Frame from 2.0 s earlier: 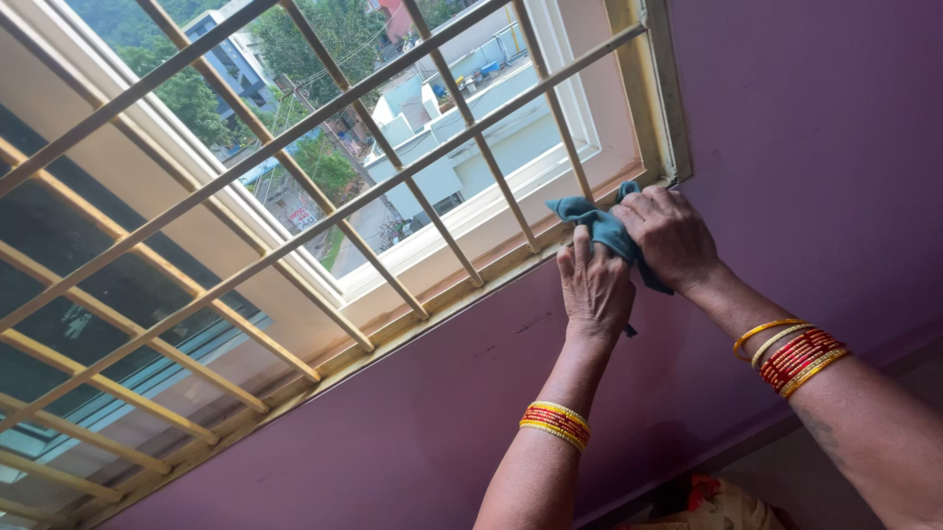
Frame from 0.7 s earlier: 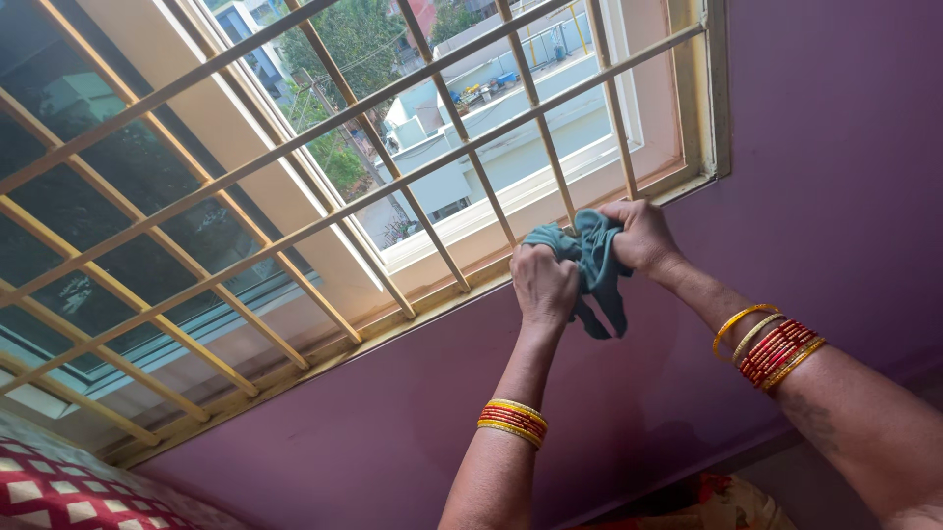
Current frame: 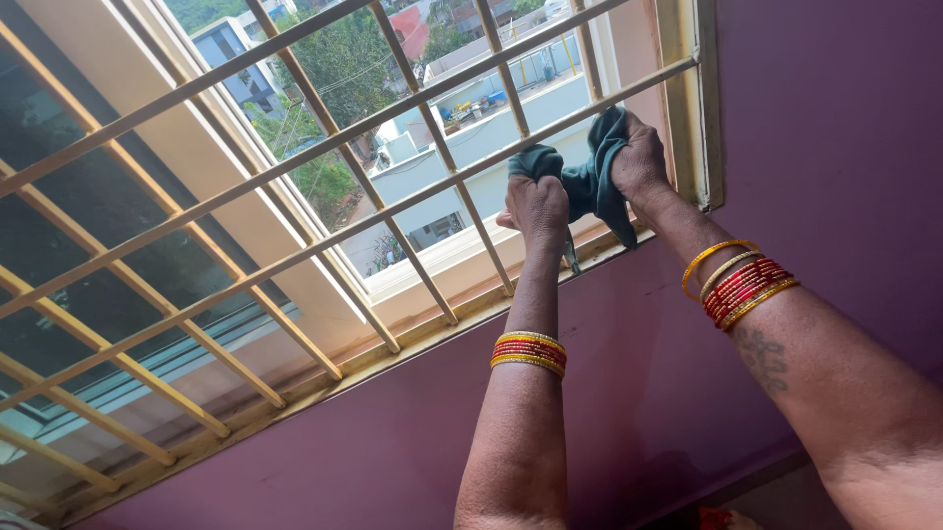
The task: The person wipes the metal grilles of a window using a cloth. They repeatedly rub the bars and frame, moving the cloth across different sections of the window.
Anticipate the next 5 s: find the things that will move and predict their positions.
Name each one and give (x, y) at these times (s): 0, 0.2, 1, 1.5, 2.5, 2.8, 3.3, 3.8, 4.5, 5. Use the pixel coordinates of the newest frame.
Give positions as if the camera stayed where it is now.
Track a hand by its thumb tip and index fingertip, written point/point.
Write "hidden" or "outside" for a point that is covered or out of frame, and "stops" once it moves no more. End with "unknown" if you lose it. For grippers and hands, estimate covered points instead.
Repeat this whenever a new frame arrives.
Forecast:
teal cloth: (585, 181) (585, 185) (608, 246) (637, 249) (627, 260) (604, 265) (565, 281) (527, 324) (510, 332) (466, 348)
left hand: (544, 184)/(547, 179) (545, 192)/(551, 189) (578, 261)/(569, 250) (599, 270)/(593, 262) (624, 279)/(620, 278) (611, 288)/(608, 287) (568, 298)/(563, 295) (515, 350)/(505, 341) (509, 353)/(490, 331) (471, 356)/(463, 355)
right hand: (601, 131)/(594, 129) (612, 139)/(601, 139) (639, 216)/(638, 207) (687, 199)/(696, 190) (656, 244)/(651, 237) (630, 256)/(630, 254) (588, 275)/(589, 274) (538, 313)/(531, 295) (519, 316)/(528, 299) (489, 332)/(486, 327)

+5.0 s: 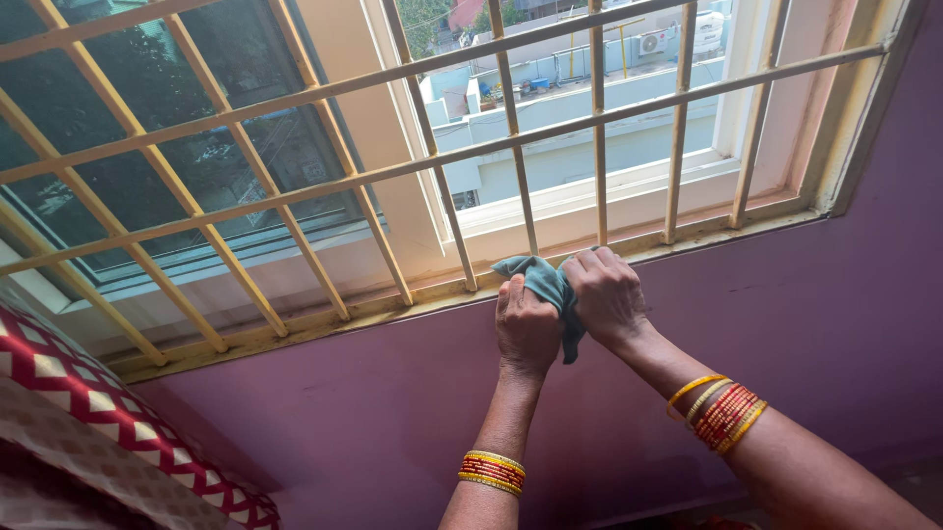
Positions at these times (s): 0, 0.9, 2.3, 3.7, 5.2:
teal cloth: (547, 286) (484, 299) (414, 324) (562, 282) (699, 242)
left hand: (549, 295)/(542, 291) (451, 318)/(448, 304) (410, 340)/(405, 322) (565, 312)/(561, 294) (676, 257)/(673, 245)
right hand: (575, 275)/(573, 270) (523, 301)/(513, 275) (452, 337)/(435, 319) (595, 277)/(592, 265) (752, 230)/(743, 212)

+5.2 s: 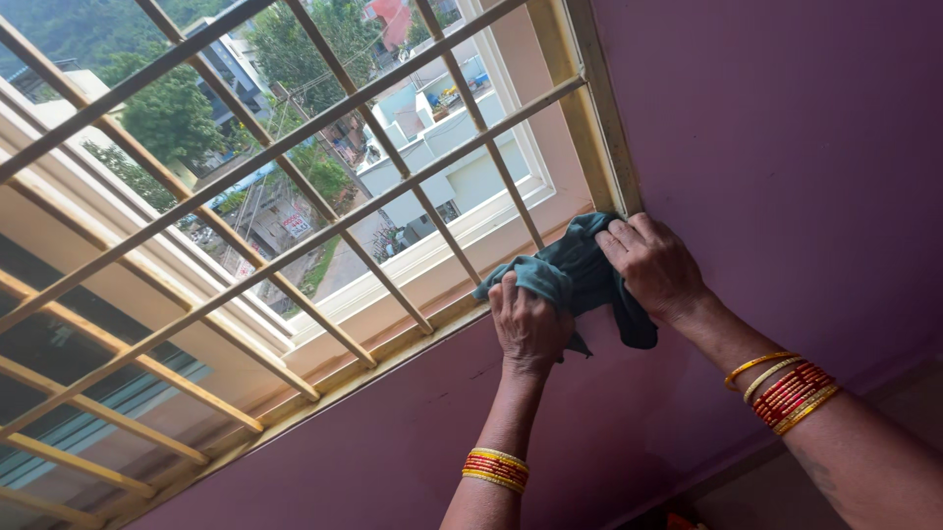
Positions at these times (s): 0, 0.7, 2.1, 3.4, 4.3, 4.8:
teal cloth: (572, 274) (618, 230) (646, 209) (558, 167) (598, 246) (497, 205)
left hand: (556, 294)/(548, 284) (582, 229)/(584, 207) (635, 230)/(634, 229) (602, 215)/(579, 226) (586, 283)/(582, 274) (497, 227)/(495, 242)
right hand: (616, 248)/(603, 233) (638, 193)/(628, 177) (661, 187)/(668, 191) (571, 144)/(569, 125) (597, 212)/(603, 209) (495, 164)/(506, 165)

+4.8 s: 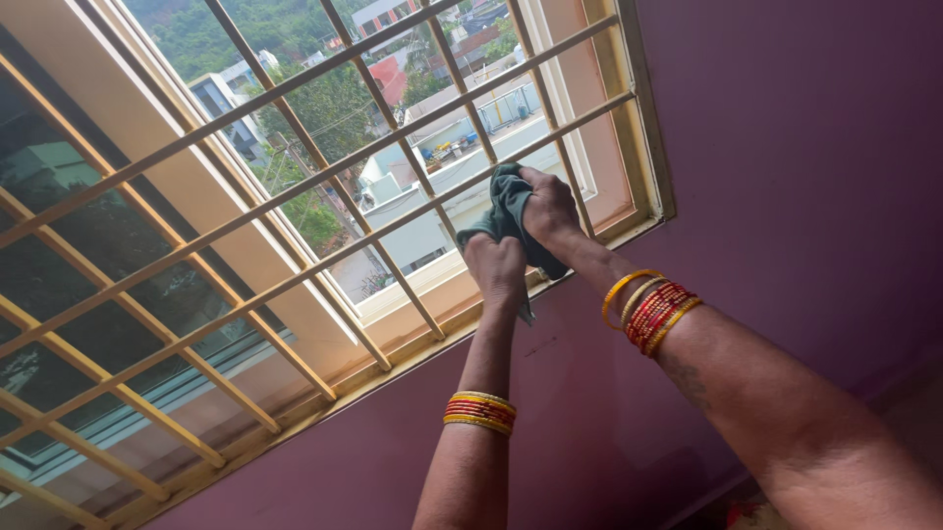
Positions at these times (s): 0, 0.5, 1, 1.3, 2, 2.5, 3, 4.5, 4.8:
teal cloth: (507, 219) (516, 243) (532, 269) (545, 296) (454, 254) (463, 282) (490, 310) (423, 313) (420, 330)
left hand: (506, 239)/(504, 253) (557, 266)/(532, 274) (560, 294)/(544, 294) (542, 317)/(536, 312) (495, 275)/(485, 291) (504, 301)/(485, 309) (499, 317)/(483, 318) (425, 317)/(434, 321) (427, 337)/(429, 333)
right hand: (507, 183)/(515, 184) (508, 199)/(508, 196) (538, 255)/(539, 244) (555, 268)/(559, 264) (447, 226)/(438, 226) (457, 262)/(456, 264) (492, 307)/(502, 303) (441, 351)/(436, 320) (456, 353)/(446, 341)

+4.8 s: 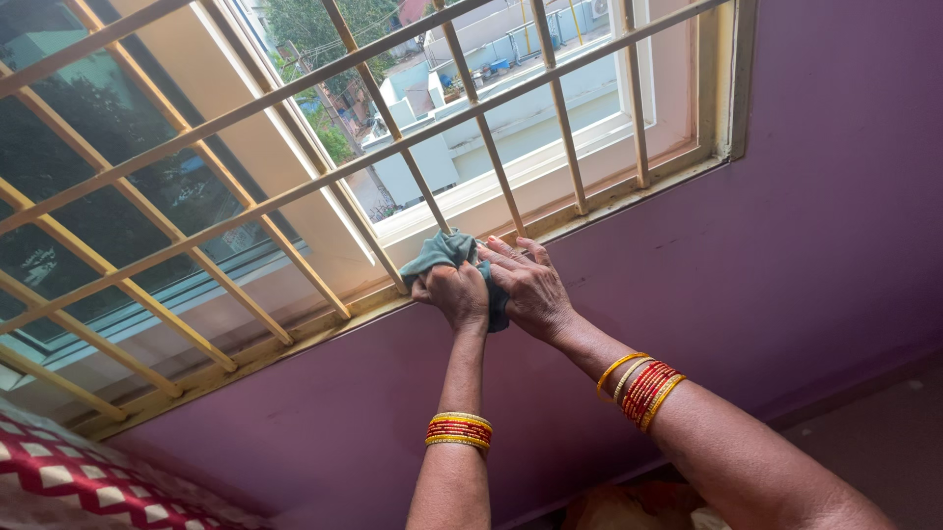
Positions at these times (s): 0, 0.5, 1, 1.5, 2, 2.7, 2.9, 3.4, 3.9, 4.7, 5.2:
teal cloth: (454, 255) (480, 317) (441, 251) (406, 263) (426, 299) (504, 240) (486, 182) (460, 194) (481, 247) (491, 268) (551, 245)
left hand: (460, 262)/(462, 259) (407, 322)/(406, 290) (351, 228)/(352, 217) (348, 241)/(353, 228) (379, 297)/(386, 290) (416, 243)/(423, 229) (409, 192)/(412, 186) (407, 188)/(418, 180) (438, 243)/(446, 230) (469, 291)/(464, 292) (490, 263)/(491, 266)
right hand: (493, 280)/(484, 266) (521, 298)/(505, 290) (486, 233)/(459, 214) (424, 213)/(406, 213) (442, 262)/(438, 262) (575, 173)/(558, 165) (567, 134)/(545, 121) (483, 140)/(467, 137) (500, 198)/(494, 204) (547, 253)/(528, 232) (609, 188)/(601, 182)

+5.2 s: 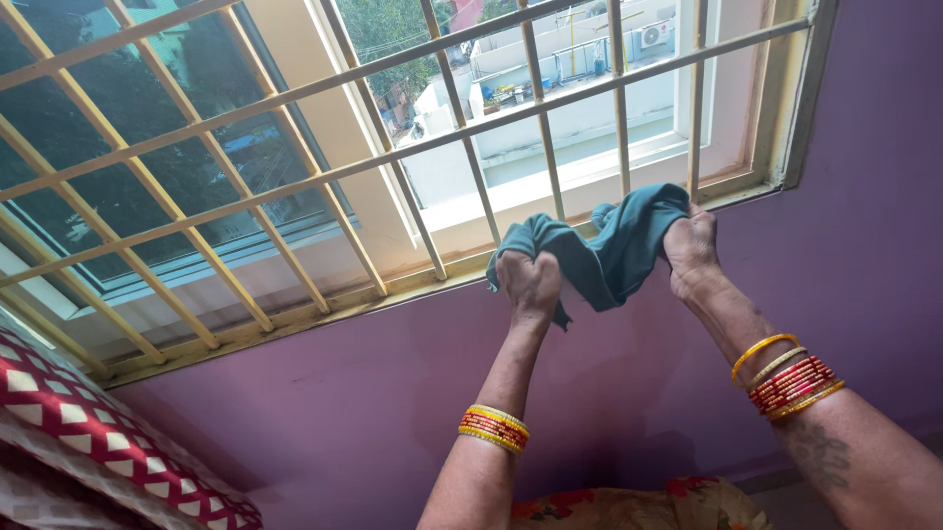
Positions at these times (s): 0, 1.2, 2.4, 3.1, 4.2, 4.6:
teal cloth: (597, 250) (620, 120) (621, 187) (675, 217) (699, 133) (702, 174)
left hand: (537, 258)/(538, 262) (641, 128)/(634, 142) (638, 222)/(631, 233) (627, 224)/(630, 212) (725, 153)/(712, 167) (713, 200)/(701, 215)
right hand: (662, 204)/(654, 198) (619, 179)/(639, 168) (629, 135)/(614, 146) (738, 176)/(729, 166) (712, 95)/(714, 96) (716, 160)/(715, 151)

